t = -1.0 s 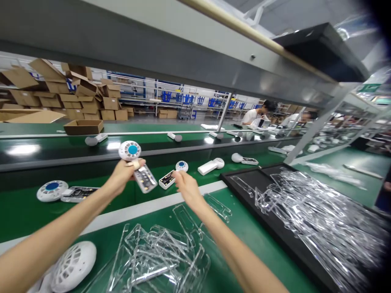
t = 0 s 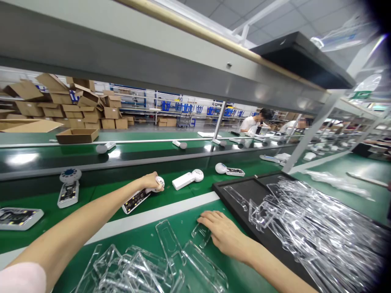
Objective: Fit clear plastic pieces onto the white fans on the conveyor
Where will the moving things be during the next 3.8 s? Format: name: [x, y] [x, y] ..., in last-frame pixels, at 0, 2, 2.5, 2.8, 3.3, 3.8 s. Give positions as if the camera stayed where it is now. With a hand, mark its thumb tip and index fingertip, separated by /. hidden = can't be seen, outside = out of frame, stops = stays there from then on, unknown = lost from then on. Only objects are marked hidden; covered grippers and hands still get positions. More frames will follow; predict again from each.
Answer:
white handheld fan: [144, 195] [88, 219] [93, 207] [91, 177] [62, 187] [62, 187]
white handheld fan: [188, 179] [188, 179] [188, 179] [188, 179] [101, 196] [53, 184]
clear plastic cover: [201, 234] [140, 209] [135, 202] [97, 189] [62, 196] [62, 196]
clear plastic cover: [169, 243] [169, 243] [169, 243] [169, 243] [172, 250] [137, 190]
left hand: [163, 190]/[160, 181] [134, 210]/[137, 190] [136, 197]/[136, 185] [104, 172]/[99, 174] [137, 198]/[138, 179] [117, 150]/[127, 151]
right hand: [219, 236]/[199, 223] [171, 181]/[155, 194] [164, 179]/[148, 193] [166, 210]/[157, 212] [182, 238]/[161, 237] [143, 204]/[150, 176]

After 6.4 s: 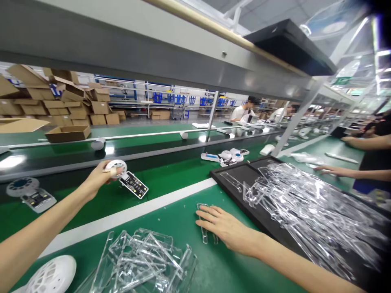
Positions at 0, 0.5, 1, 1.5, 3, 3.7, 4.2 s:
white handheld fan: [126, 178] [139, 176] [139, 168] [138, 180] [40, 199] stops
white handheld fan: hidden hidden hidden [207, 163] [191, 176] [160, 171] [143, 174]
clear plastic cover: [208, 224] [150, 187] [155, 180] [159, 190] hidden [37, 208] [37, 208]
clear plastic cover: hidden hidden hidden [250, 196] [256, 191] [205, 206] [147, 188]
clear plastic cover: hidden hidden hidden hidden [258, 197] [218, 232] [218, 232]
left hand: [125, 169]/[119, 165] [153, 161]/[142, 159] [145, 160]/[141, 152] [159, 180]/[152, 172] [202, 174]/[197, 173] [170, 167]/[167, 167] [140, 156]/[145, 160]
right hand: [224, 234]/[197, 223] [153, 194]/[156, 174] [163, 196]/[162, 172] [174, 168]/[164, 185] [253, 191]/[253, 194] [209, 213]/[213, 211] [147, 196]/[154, 174]

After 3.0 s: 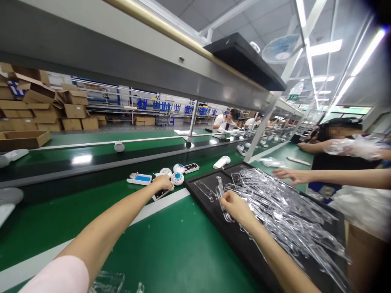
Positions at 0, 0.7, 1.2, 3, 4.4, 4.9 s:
white handheld fan: [162, 186] [115, 184] [83, 192] outside hidden hidden
white handheld fan: [185, 169] [185, 169] [185, 169] [185, 169] [90, 200] [89, 197]
clear plastic cover: [223, 199] [164, 225] [83, 211] outside hidden hidden
clear plastic cover: [225, 205] [178, 255] [178, 255] [174, 239] [119, 207] [124, 206]
left hand: [174, 183]/[169, 181] [128, 179]/[127, 179] [75, 169]/[90, 173] [65, 184]/[54, 184] [117, 171]/[108, 171] [122, 185]/[129, 186]
right hand: [222, 198]/[222, 201] [173, 231]/[177, 228] [88, 221]/[103, 190] [178, 247]/[182, 244] [116, 214]/[127, 192] [130, 217]/[133, 188]

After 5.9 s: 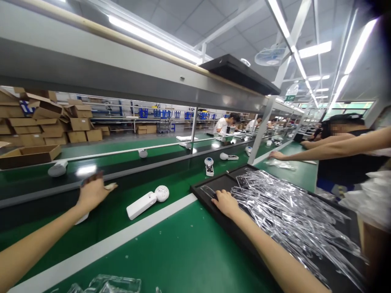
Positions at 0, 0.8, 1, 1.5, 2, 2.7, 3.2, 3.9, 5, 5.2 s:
white handheld fan: [89, 191] [42, 218] [42, 218] [42, 218] [42, 218] hidden hidden hidden hidden hidden
white handheld fan: [148, 202] [119, 211] [68, 228] hidden hidden [155, 188] [108, 185] [28, 217] stops
white handheld fan: [210, 166] [210, 166] [210, 166] [210, 166] [210, 166] [210, 166] [210, 166] [167, 181] [117, 208] [105, 223]
clear plastic cover: [120, 218] [39, 228] [39, 228] [39, 228] [39, 228] hidden hidden hidden hidden hidden
clear plastic cover: [210, 193] [185, 235] [172, 228] [120, 220] [140, 221] [161, 202] [108, 211] [24, 226] stops
clear plastic cover: hidden hidden hidden hidden hidden hidden hidden hidden [171, 259] [143, 266]
clear plastic cover: hidden hidden hidden hidden hidden hidden hidden hidden [199, 279] [209, 278]
left hand: [125, 185]/[116, 175] [147, 197]/[141, 186] [119, 174]/[124, 175] [122, 176]/[133, 176] [151, 196]/[153, 193] [156, 185]/[152, 185] [133, 178]/[127, 172] [163, 187]/[156, 180] [137, 204]/[136, 182] [136, 203]/[133, 200]
right hand: [214, 199]/[216, 195] [203, 246]/[177, 229] [178, 233]/[169, 217] [128, 219]/[140, 193] [150, 216]/[151, 192] [197, 196]/[197, 201] [260, 235]/[260, 213] [270, 217]/[254, 210] [202, 275]/[186, 238] [192, 221]/[194, 232]

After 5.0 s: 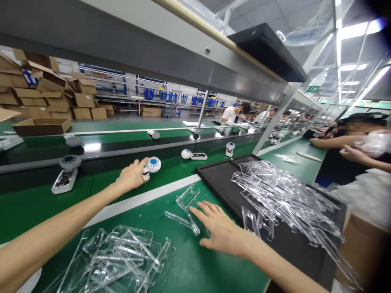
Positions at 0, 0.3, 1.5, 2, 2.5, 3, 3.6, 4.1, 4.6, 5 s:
white handheld fan: [144, 171] [132, 182] hidden hidden [119, 160] [62, 167] [10, 174] stops
white handheld fan: [194, 155] [194, 155] [194, 155] [194, 155] [194, 155] [194, 155] [147, 161] [142, 161] [143, 166] [140, 168]
clear plastic cover: [186, 198] [187, 192] [147, 174] [137, 174] [151, 176] [100, 178] [8, 182] stops
clear plastic cover: [189, 199] [189, 199] [189, 199] [189, 199] [189, 199] [180, 193] [169, 177] [148, 173] [159, 180] [159, 180]
clear plastic cover: [182, 218] [158, 221] stops
clear plastic cover: [208, 232] [221, 231] stops
left hand: [148, 177]/[146, 158] [147, 176]/[143, 174] [139, 145]/[137, 147] [139, 147]/[138, 147] [161, 167]/[155, 162] unknown
right hand: [202, 235]/[190, 208] [198, 194]/[198, 204] [150, 177]/[157, 162] [146, 188]/[152, 163] [175, 162]/[159, 175] [181, 185]/[184, 187] [174, 169]/[171, 162] [149, 179]/[158, 160] [173, 165]/[162, 171] [171, 164]/[162, 178]

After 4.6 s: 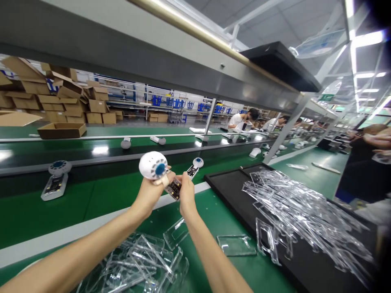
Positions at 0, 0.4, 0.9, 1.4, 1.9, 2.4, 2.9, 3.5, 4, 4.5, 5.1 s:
white handheld fan: [161, 173] [159, 176] [116, 173] [116, 173] [116, 173] [116, 173] [116, 173] [116, 173] [116, 173] [116, 173] hidden
white handheld fan: [195, 168] [195, 168] [195, 168] [190, 167] [183, 167] [159, 171] [163, 186] [157, 168] [78, 178] stops
white handheld fan: [42, 263] [42, 263] [42, 263] [42, 263] [42, 263] [42, 263] [42, 263] hidden hidden [41, 230] [145, 181]
clear plastic cover: [173, 188] [172, 188] [121, 191] [72, 194] [72, 194] [72, 194] [72, 194] [72, 194] [72, 194] [72, 194] hidden
clear plastic cover: [177, 233] [177, 233] [181, 217] [195, 206] [182, 177] [168, 188] [180, 187] [166, 182] [87, 184] stops
clear plastic cover: [268, 240] [268, 240] [268, 240] [268, 240] [268, 240] [268, 240] [268, 240] [268, 240] [253, 235] [195, 194] [152, 189]
left hand: [175, 175]/[169, 169] [173, 177]/[168, 172] [154, 165]/[147, 159] unknown
right hand: [184, 173]/[173, 178] [182, 172]/[173, 185] [171, 220]/[175, 210] [192, 201]/[187, 195] [179, 182]/[186, 171] [167, 190]/[171, 171] [194, 170]/[184, 182] [210, 182]/[206, 193] [263, 235]/[254, 233] [200, 195]/[192, 188] [149, 193]/[159, 170]

